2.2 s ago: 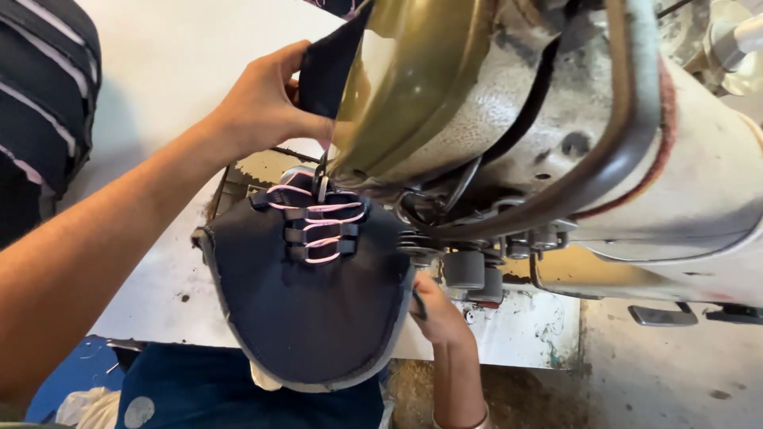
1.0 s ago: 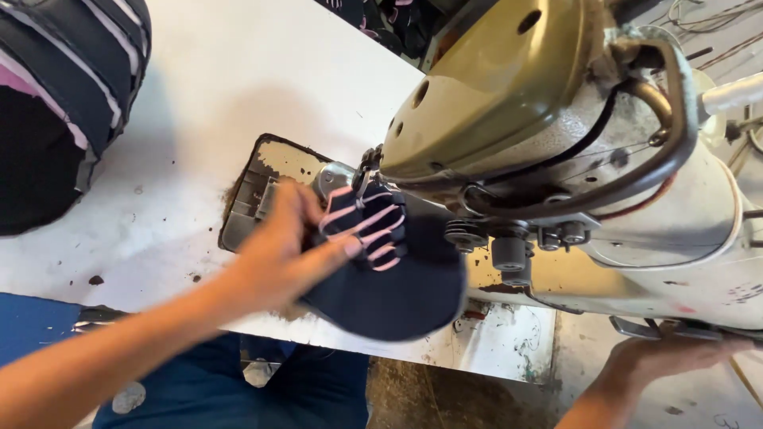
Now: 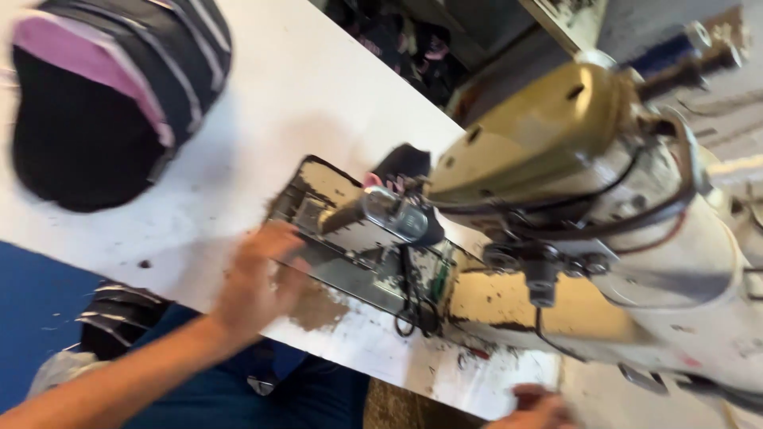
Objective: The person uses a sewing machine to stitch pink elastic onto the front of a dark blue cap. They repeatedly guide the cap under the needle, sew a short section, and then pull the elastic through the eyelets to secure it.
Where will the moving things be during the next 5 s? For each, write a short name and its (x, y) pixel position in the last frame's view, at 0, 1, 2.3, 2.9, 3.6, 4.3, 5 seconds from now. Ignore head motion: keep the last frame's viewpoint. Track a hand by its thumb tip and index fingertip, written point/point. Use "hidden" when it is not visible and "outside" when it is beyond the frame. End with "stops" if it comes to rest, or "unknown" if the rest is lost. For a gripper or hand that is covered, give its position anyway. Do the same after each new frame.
navy shoe upper with pink lining: hidden (288, 326) (273, 388) (311, 376) (307, 376) (303, 381) (299, 369)
pink elastic lace: hidden (293, 320) (282, 376) (325, 361) (320, 369) (317, 384) (314, 393)
left hand: (302, 266)/(292, 240) (246, 349)/(244, 328) (225, 427)/(264, 333) (274, 414)/(307, 361) (292, 424)/(299, 352) (282, 403)/(304, 337) (281, 393)/(298, 369)

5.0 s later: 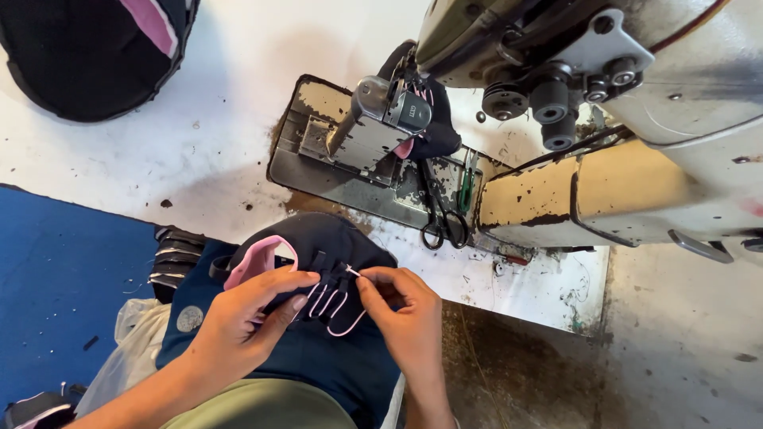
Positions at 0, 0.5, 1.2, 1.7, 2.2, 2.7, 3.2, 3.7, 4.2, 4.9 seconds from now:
navy shoe upper with pink lining: (312, 280) (313, 286) (321, 288) (316, 293) (318, 288) (313, 284) (327, 288) (321, 283) (321, 282) (315, 284)
pink elastic lace: (335, 305) (335, 312) (326, 291) (325, 290) (326, 282) (323, 280) (339, 295) (325, 307) (324, 303) (318, 313)
left hand: (299, 305)/(311, 280) (306, 318)/(325, 292) (296, 288)/(307, 267) (299, 334)/(319, 271) (297, 314)/(318, 275) (292, 308)/(312, 265) (300, 316)/(318, 257) (309, 293)/(315, 257) (310, 283)/(319, 251) (309, 301)/(326, 276)
right hand: (362, 283)/(363, 275) (347, 290)/(353, 265) (333, 333)/(332, 323) (326, 336)/(328, 325) (315, 338)/(311, 312) (309, 332)/(308, 312) (465, 254)/(456, 253) (346, 286)/(345, 275) (352, 279)/(349, 271) (333, 298)/(338, 286)

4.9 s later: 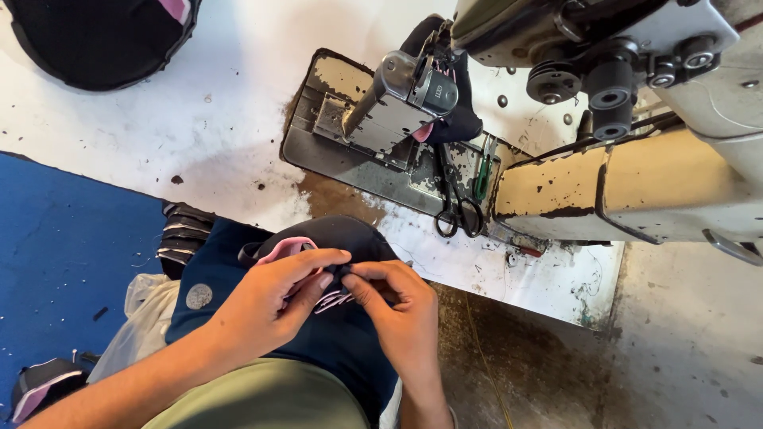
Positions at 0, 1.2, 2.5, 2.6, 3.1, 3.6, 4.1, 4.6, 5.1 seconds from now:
navy shoe upper with pink lining: (331, 268) (321, 339) (379, 225) (396, 188) (404, 151) (409, 143) (407, 150) stops
pink elastic lace: (334, 298) (333, 321) (391, 208) (408, 165) (419, 119) (421, 109) (420, 113) (416, 112) (415, 109)
metal sewing machine lever: (732, 248) (732, 248) (732, 248) (732, 248) (732, 248) (732, 248) (698, 253) (716, 246) (665, 253)
left hand: (325, 285)/(344, 261) (317, 308)/(334, 263) (374, 174)/(371, 130) (389, 129)/(388, 83) (408, 71)/(413, 56) (406, 72)/(409, 57) (406, 68)/(409, 61) (403, 65)/(406, 56) (399, 64)/(406, 53)
right hand: (349, 284)/(354, 271) (357, 300)/(353, 283) (404, 183)/(426, 176) (424, 143)/(454, 138) (450, 79)/(457, 50) (658, 194)/(721, 200) (643, 211)/(696, 229) (666, 203)/(730, 225) (601, 215)/(648, 233)

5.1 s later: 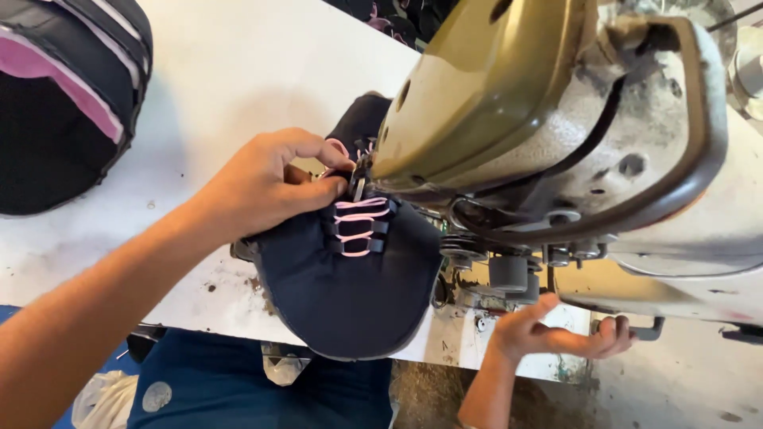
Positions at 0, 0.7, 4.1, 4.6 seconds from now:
navy shoe upper with pink lining: (349, 268) (359, 277) (395, 179) (395, 179)
navy shoe upper with pink lining: hidden hidden (8, 119) (99, 199)
metal sewing machine lever: (632, 330) (687, 347) stops
left hand: (337, 186)/(345, 171) (349, 189)/(353, 178) (137, 125)/(43, 70) (147, 251)/(123, 211)
right hand: (563, 296)/(611, 316) (460, 301)/(474, 290) (418, 358)/(421, 354) (290, 377)/(287, 363)

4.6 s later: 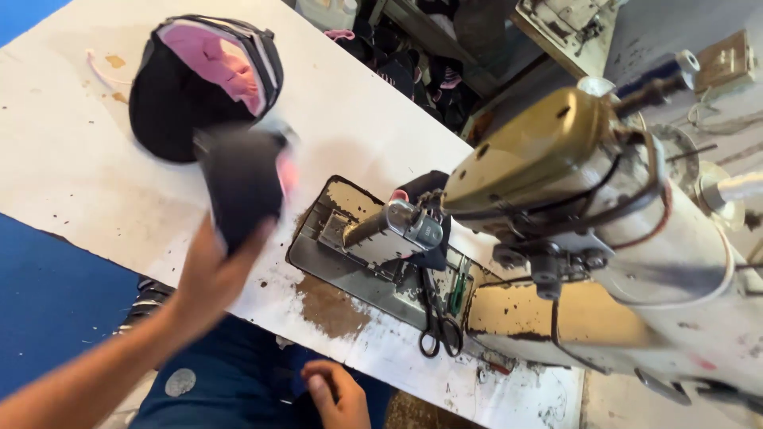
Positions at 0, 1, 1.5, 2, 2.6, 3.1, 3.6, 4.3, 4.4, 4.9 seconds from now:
navy shoe upper with pink lining: (244, 185) (318, 368) (298, 396) (324, 368) (332, 380) (316, 388) (321, 369) (311, 381) (311, 381) (322, 400)
pink elastic lace: hidden (325, 378) (290, 392) (329, 366) (331, 371) (316, 393) (329, 393) (324, 405) (325, 403) (338, 399)
left hand: (264, 229)/(253, 197) (297, 396)/(320, 342) outside/(290, 350) (304, 420)/(316, 360) (300, 406)/(321, 357) (284, 408)/(311, 349) (299, 395)/(292, 371) (306, 400)/(305, 394) (300, 404)/(311, 388) outside/(316, 392)
right hand: (314, 379)/(310, 368) (375, 365)/(375, 354) (568, 404)/(573, 401) (341, 419)/(344, 406) outside/(328, 400) (495, 359)/(485, 361) (359, 376)/(363, 367) (336, 383)/(347, 358) (336, 381)/(344, 364) (519, 369)/(527, 370)

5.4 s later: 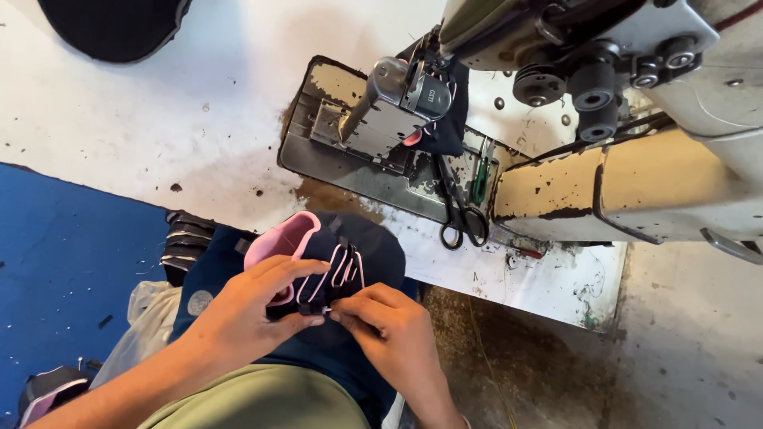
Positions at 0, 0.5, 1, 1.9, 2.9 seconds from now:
navy shoe upper with pink lining: (331, 274) (338, 276) (342, 278) (347, 297) (329, 277)
pink elastic lace: (340, 269) (341, 270) (343, 274) (353, 299) (341, 302)
left hand: (318, 323)/(328, 262) (319, 324)/(328, 267) (315, 329)/(328, 275) (319, 311)/(334, 252) (332, 299)/(352, 267)
right hand: (341, 321)/(337, 309) (344, 317)/(349, 302) (337, 324)/(339, 310) (454, 260)/(450, 257) (351, 287)/(370, 280)

